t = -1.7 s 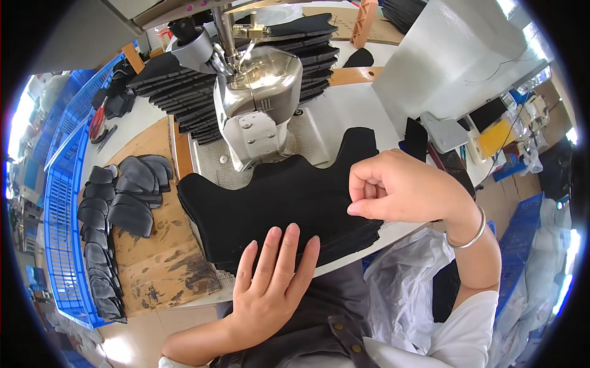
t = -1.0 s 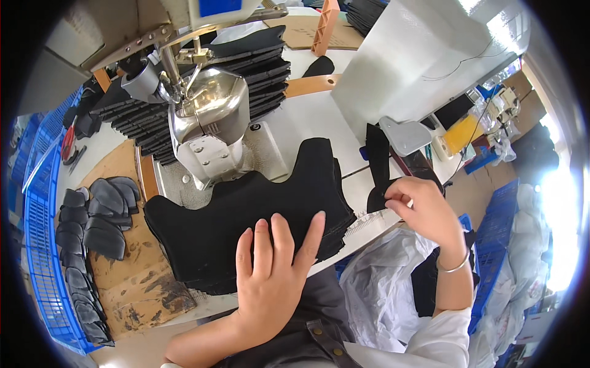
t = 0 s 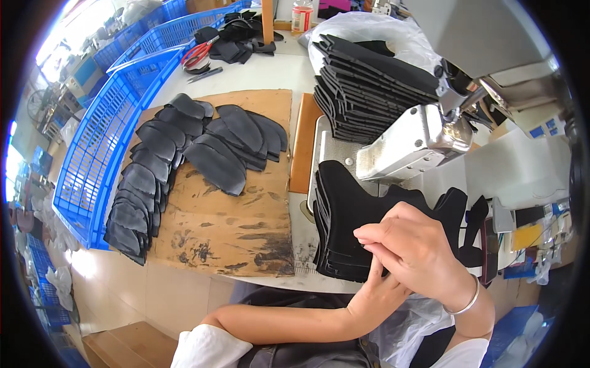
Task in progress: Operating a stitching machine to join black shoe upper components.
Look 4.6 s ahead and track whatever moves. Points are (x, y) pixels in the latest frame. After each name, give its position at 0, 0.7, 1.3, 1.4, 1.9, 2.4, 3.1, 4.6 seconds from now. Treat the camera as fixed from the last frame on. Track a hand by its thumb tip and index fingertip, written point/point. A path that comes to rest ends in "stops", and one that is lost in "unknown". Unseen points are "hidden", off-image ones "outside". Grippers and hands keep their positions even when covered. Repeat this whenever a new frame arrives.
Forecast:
black shoe upper panel: (373, 216) (367, 216) (366, 213) (361, 208) (359, 205) (353, 205) (391, 227) hidden
left hand: (395, 289)/(409, 265) (399, 286)/(416, 261) (402, 284)/(416, 260) (406, 280)/(420, 258) (407, 278)/(421, 254) (406, 277)/(419, 254) (344, 267)/(345, 256) (300, 54)/(295, 47)
right hand: (371, 246)/(367, 237) (377, 241)/(378, 235) (370, 248)/(369, 245) (368, 246)/(364, 245) (367, 247)/(364, 245) (369, 247)/(371, 242) (469, 257)/(470, 249) (445, 252)/(450, 241)

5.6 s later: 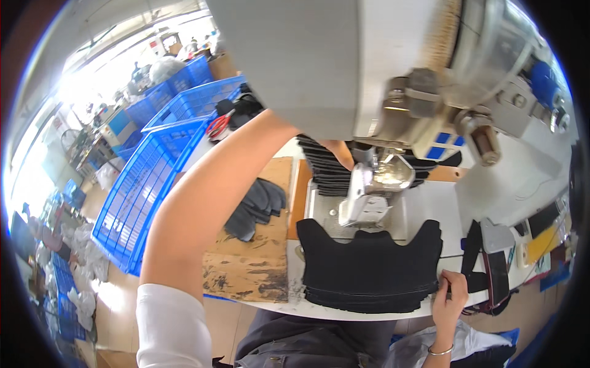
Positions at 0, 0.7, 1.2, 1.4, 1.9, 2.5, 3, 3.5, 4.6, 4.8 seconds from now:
small dark oval reinforcement piece: (240, 224) (239, 212) (238, 211) (232, 209) (241, 215) (238, 211) (220, 190) (195, 199) (374, 274) (372, 272)
left hand: (345, 156)/(336, 122) (250, 239)/(245, 229) (250, 223)/(245, 223) (246, 220)/(247, 224) (244, 211)/(249, 216) (243, 211)/(246, 219) (200, 172)/(205, 175) (172, 185)/(185, 186) (359, 286)/(328, 271) (356, 288)/(326, 272)
right hand: (446, 282)/(446, 274) (441, 286)/(437, 276) (282, 248)/(276, 241) (258, 233)/(251, 226) (255, 223)/(250, 212) (253, 218)/(247, 213) (271, 235)/(267, 230) (241, 233)/(233, 194) (380, 289)/(386, 265) (378, 290)/(383, 265)

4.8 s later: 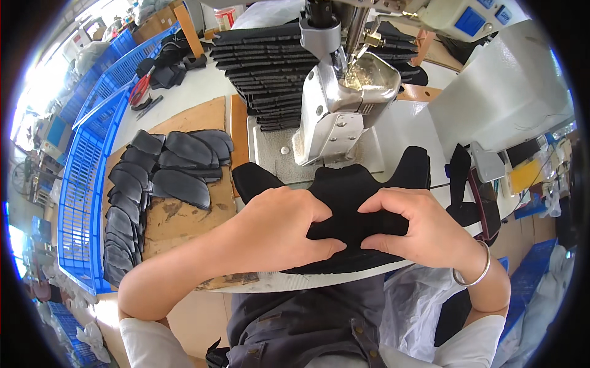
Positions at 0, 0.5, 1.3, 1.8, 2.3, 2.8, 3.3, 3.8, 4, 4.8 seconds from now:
black shoe upper panel: (343, 201) (343, 201) (343, 201) (343, 201) (343, 201) (343, 201) (343, 208) (367, 199) (316, 200) (253, 33)
small dark oval reinforcement piece: (355, 226) (354, 229) (345, 231) (361, 223) (365, 227) (369, 226) hidden hidden hidden hidden
left hand: (337, 248)/(293, 235) (338, 249)/(298, 237) (315, 239)/(291, 232) (340, 277)/(345, 229) (327, 266)/(360, 238) (334, 264)/(358, 241) (320, 274)/(302, 223) (373, 246)/(355, 186) (317, 242)/(322, 188) (210, 66)/(196, 71)
right hand: (366, 246)/(365, 212) (367, 246)/(365, 216) (363, 254)/(366, 213) (363, 242)/(367, 206) (390, 226)/(410, 222) (390, 229)/(412, 221) (399, 247)/(398, 199) (406, 224)/(407, 204) (405, 230)/(407, 208) (389, 282)/(374, 276)

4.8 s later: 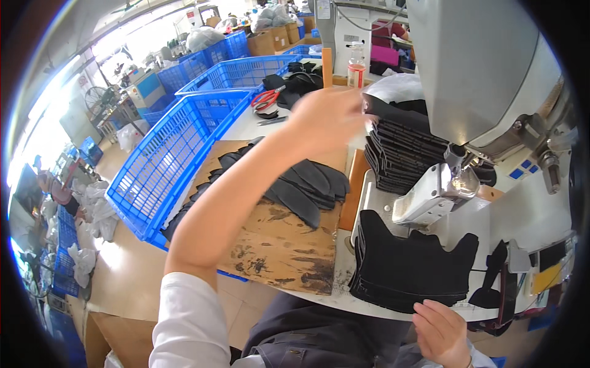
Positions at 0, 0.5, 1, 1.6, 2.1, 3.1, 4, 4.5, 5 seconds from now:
small dark oval reinforcement piece: (295, 201) (294, 201) (421, 280) (426, 281) (422, 281) (416, 279) (423, 276) (425, 276) hidden
left hand: (368, 126)/(352, 121) (273, 184)/(262, 182) (432, 284)/(431, 270) (413, 288)/(385, 270) (412, 290)/(393, 267) (393, 279)/(373, 268) (384, 324)/(426, 295) (382, 317)/(426, 293) (381, 306)/(390, 260)
right hand: (425, 325)/(420, 315) (427, 323)/(420, 314) (463, 268)/(426, 265) (442, 290)/(461, 292) (429, 297)/(444, 267) (432, 296)/(444, 264) (446, 286)/(453, 285) (444, 290)/(452, 283) (451, 291)/(453, 274)

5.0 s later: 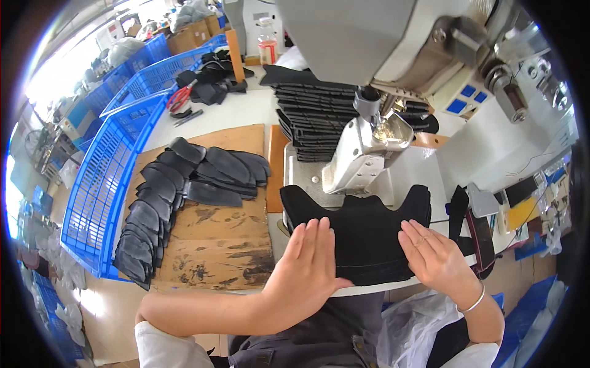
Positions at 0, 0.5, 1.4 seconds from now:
black shoe upper panel: (361, 232) (185, 111) (310, 76)
left hand: (338, 284)/(329, 234) (139, 173)/(145, 116) (217, 152)/(216, 143)
right hand: (411, 250)/(407, 232) (414, 266)/(408, 252) (394, 286)/(384, 275)

